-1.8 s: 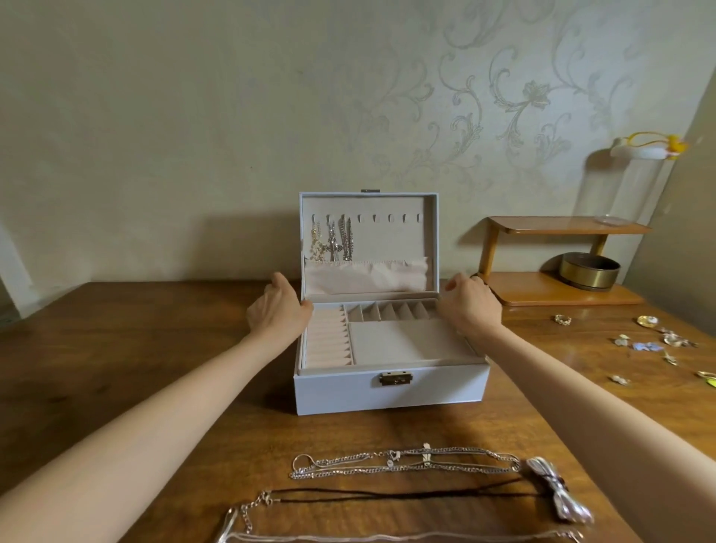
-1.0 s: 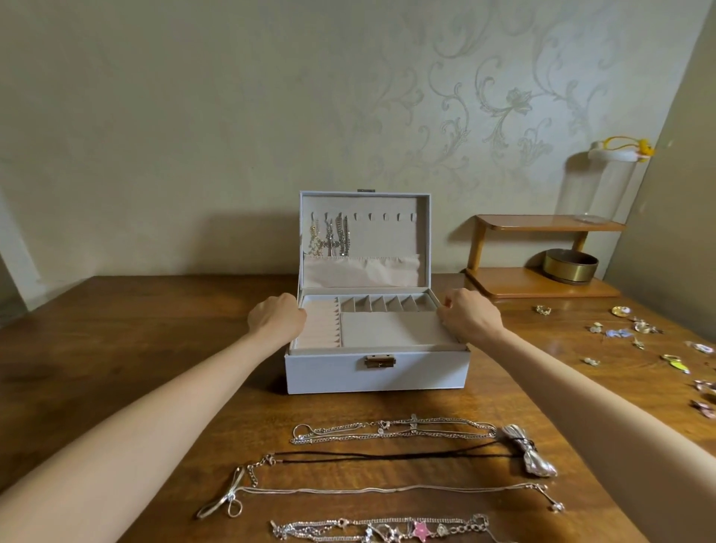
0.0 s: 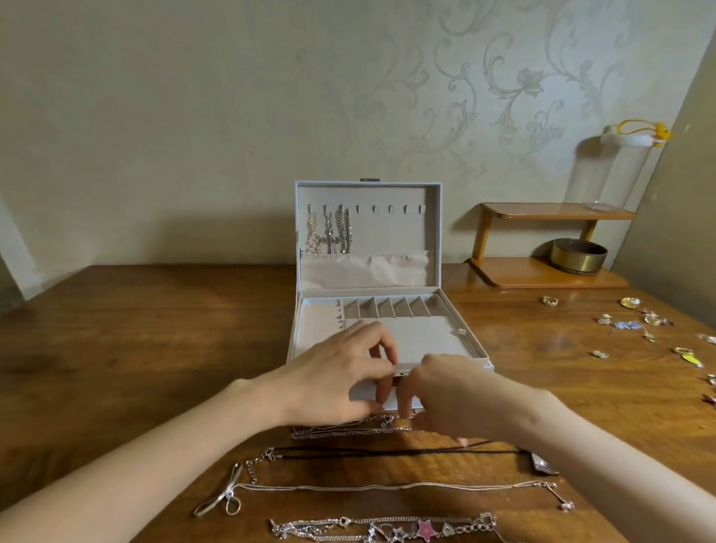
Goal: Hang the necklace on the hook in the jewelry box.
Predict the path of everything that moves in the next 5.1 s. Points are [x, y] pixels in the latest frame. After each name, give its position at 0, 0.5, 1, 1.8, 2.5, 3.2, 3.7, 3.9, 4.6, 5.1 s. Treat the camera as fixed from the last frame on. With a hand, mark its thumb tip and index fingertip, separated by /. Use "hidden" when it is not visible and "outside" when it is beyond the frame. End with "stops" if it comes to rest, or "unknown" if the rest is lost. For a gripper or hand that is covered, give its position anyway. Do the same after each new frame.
silver link chain necklace: [392, 425] [407, 421] [400, 388] [367, 267] [382, 282] [399, 266] [371, 277] [369, 277] [366, 259] [367, 251]
left hand: [389, 404]/[383, 394] [411, 442]/[398, 417] [386, 303]/[393, 317] [326, 215]/[332, 223] [385, 287]/[389, 276] [363, 217]/[363, 229] [347, 199]/[345, 200] [346, 207]/[345, 208] [354, 254]/[357, 269] [355, 261]/[365, 270]
right hand: [403, 410]/[390, 409] [414, 399]/[409, 404] [409, 326]/[414, 326] [418, 263]/[411, 281] [380, 229]/[380, 228] [373, 228]/[371, 239] [375, 204]/[374, 205] [380, 213]/[381, 212] [366, 246]/[366, 258] [362, 252]/[365, 267]

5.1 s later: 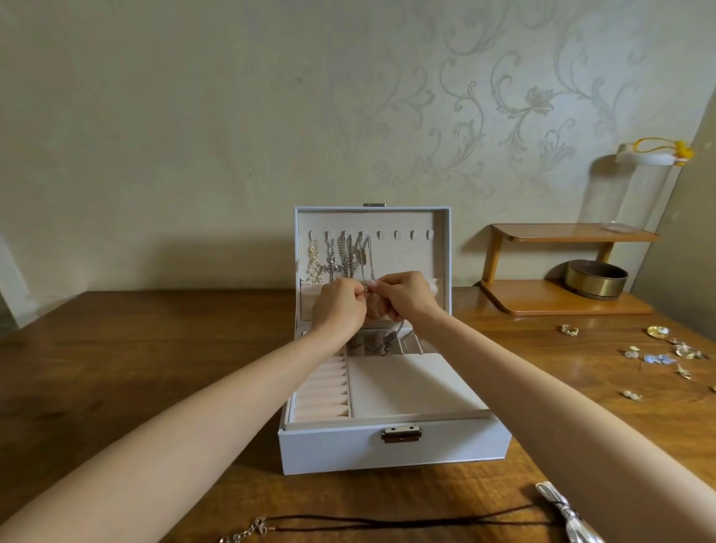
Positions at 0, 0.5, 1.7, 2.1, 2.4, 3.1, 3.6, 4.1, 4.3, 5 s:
silver link chain necklace: [370, 280] [366, 252] [363, 255] stops
black cord necklace with silver bow: [430, 522] [430, 522] [430, 522] [430, 522] [430, 522] [413, 529] [397, 441] [369, 329] [380, 333] [385, 334]
left hand: [358, 291]/[369, 300] [360, 290]/[376, 267] [349, 301]/[360, 278] [355, 310]/[363, 294] [372, 387]/[377, 376] [391, 518]/[379, 488] [392, 399]/[394, 416] [359, 301]/[357, 305] [387, 297]/[377, 293] [392, 323]/[398, 309]
right hand: [366, 280]/[369, 297] [367, 289]/[373, 306] [369, 289]/[374, 279] [389, 294]/[382, 294] [395, 365]/[392, 361] [418, 508]/[412, 503] [414, 434]/[405, 422] [402, 327]/[396, 336] [403, 293]/[401, 302] [403, 299]/[399, 297]

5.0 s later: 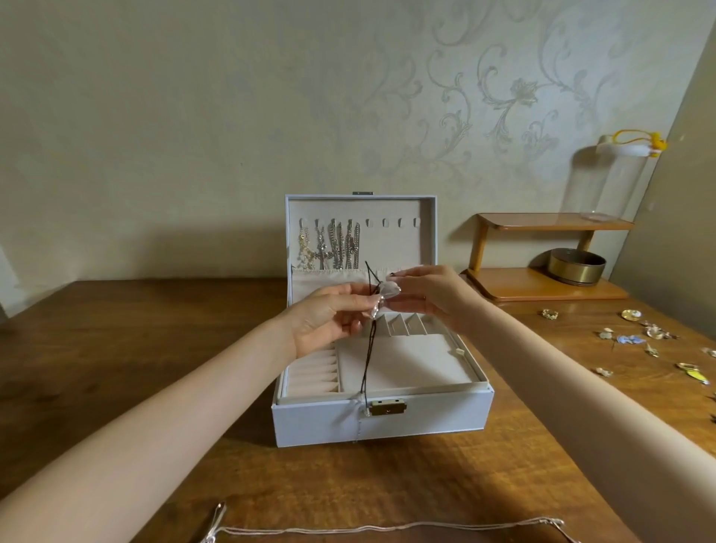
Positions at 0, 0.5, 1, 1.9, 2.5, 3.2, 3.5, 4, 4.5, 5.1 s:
black cord necklace with silver bow: [374, 316] [362, 308] [375, 314] [372, 313] [368, 311] [351, 285] [351, 274] [360, 260] [366, 259] [373, 256]
left hand: [381, 304]/[387, 291] [345, 283]/[344, 282] [396, 293]/[395, 278] [380, 277]/[384, 270] [384, 275]/[386, 267] [384, 241]/[377, 235] [362, 229]/[364, 226] [350, 221]/[358, 220] [350, 244]/[352, 249] [366, 281]/[375, 283]
right hand: [391, 283]/[388, 281] [394, 276]/[394, 280] [392, 264]/[385, 259] [395, 271]/[395, 263] [392, 272]/[394, 268] [373, 251]/[377, 255] [369, 227]/[375, 237] [380, 227]/[381, 234] [386, 257]/[385, 261] [365, 267]/[368, 278]

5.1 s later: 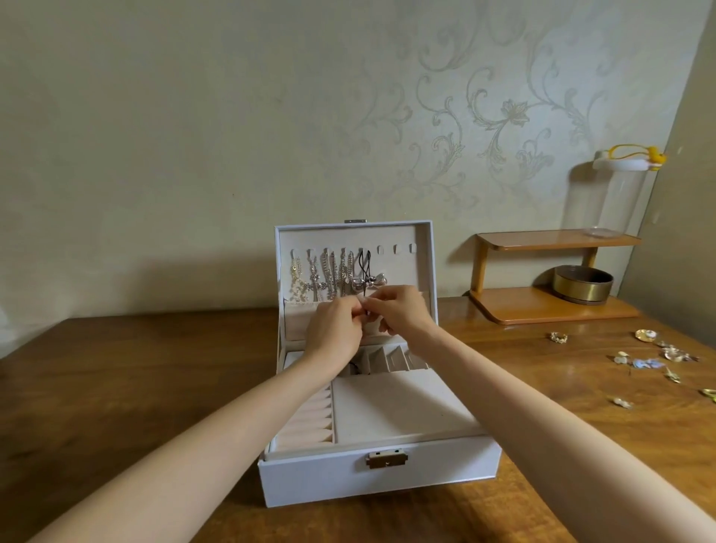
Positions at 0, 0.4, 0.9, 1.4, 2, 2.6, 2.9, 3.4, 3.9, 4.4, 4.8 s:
white jewelry box: [366, 367] [366, 367] [366, 367] [366, 367] [366, 367] [366, 367] [366, 367] [366, 367] [361, 373] [365, 391] [366, 417]
black cord necklace with silver bow: [366, 288] [369, 292] [379, 300] [381, 299] [377, 282] [370, 278] [372, 290] stops
left hand: [361, 312]/[371, 314] [357, 299]/[357, 295] [359, 312]/[375, 287] [365, 316]/[384, 281] [371, 316]/[376, 300] [366, 305]/[368, 301] [366, 307]/[372, 293] [380, 379]/[374, 369] [371, 462]/[354, 423] [359, 490]/[333, 472] [377, 524]/[353, 494]
right hand: [360, 298]/[363, 309] [370, 313]/[370, 320] [389, 352]/[394, 359] [392, 347]/[400, 355] [394, 277]/[397, 281] [396, 300]/[389, 298] [394, 306]/[391, 299] [397, 355]/[382, 356] [405, 456]/[402, 421] [417, 476]/[417, 455] [406, 522]/[399, 513]

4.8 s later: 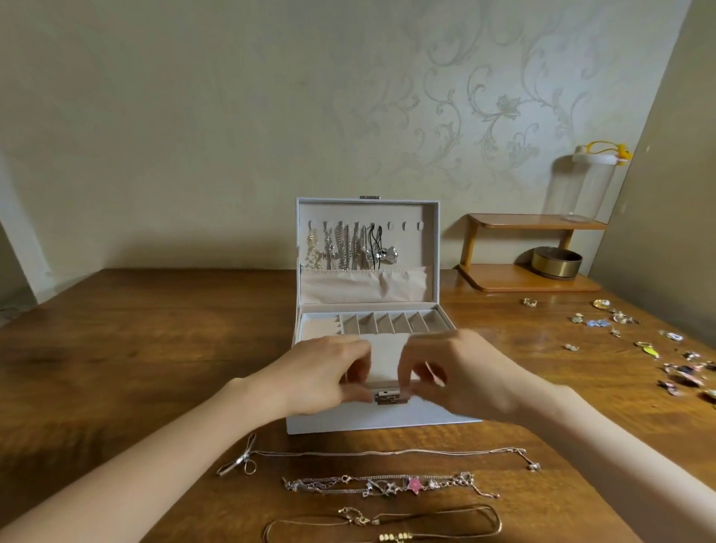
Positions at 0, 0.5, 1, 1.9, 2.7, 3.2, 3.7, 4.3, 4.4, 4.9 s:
thin silver necklace with ribbon pendant: [378, 453] [378, 453] [402, 450] [391, 447] [402, 450] [401, 401] [406, 370] [416, 330] [415, 327] [406, 312]
left hand: [379, 396]/[363, 376] [402, 375]/[397, 371] [398, 435]/[401, 411] [390, 415]/[392, 403] [387, 395]/[377, 403] [387, 309]/[386, 334] [392, 277]/[395, 298] [389, 274]/[393, 256] [403, 272]/[405, 260] [402, 267]/[409, 262]
right hand: [400, 389]/[396, 383] [412, 423]/[409, 430] [420, 441]/[407, 431] [404, 417]/[402, 420] [433, 330]/[449, 343] [403, 356]/[405, 353] [404, 315]/[411, 312] [408, 262]/[411, 263] [406, 257]/[409, 257] [405, 230]/[402, 223]

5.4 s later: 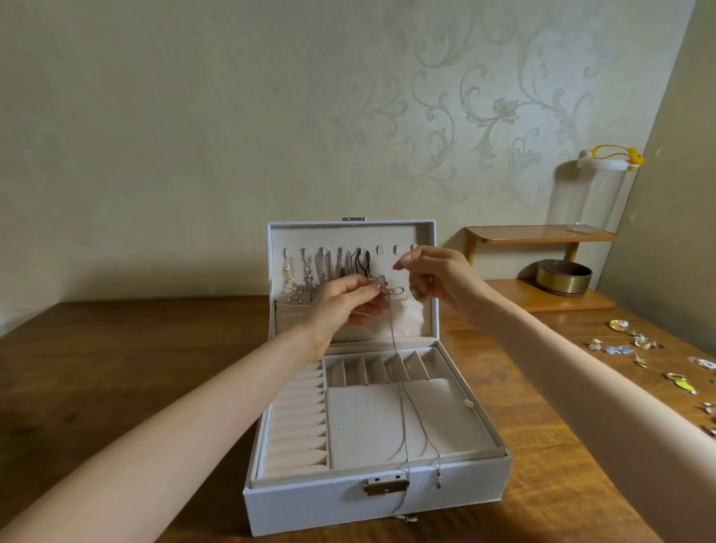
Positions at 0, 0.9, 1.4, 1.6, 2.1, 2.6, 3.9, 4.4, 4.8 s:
thin silver necklace with ribbon pendant: [395, 353] [392, 352] [387, 345] [394, 343] [390, 345] [383, 346] stops
left hand: [380, 287]/[385, 293] [378, 275]/[381, 275] [387, 251]/[385, 249] [392, 245]/[387, 247] [390, 281]/[394, 285] [376, 278]/[386, 281] [393, 283]/[398, 295] [390, 290]/[395, 300] [390, 284]/[392, 295]
right hand: [404, 266]/[397, 271] [392, 281]/[395, 280] [385, 276]/[388, 262] [389, 263]/[392, 266] [388, 248]/[391, 252] [379, 240]/[383, 239] [375, 240]/[389, 243] [393, 249]/[393, 242] [389, 252]/[382, 247]

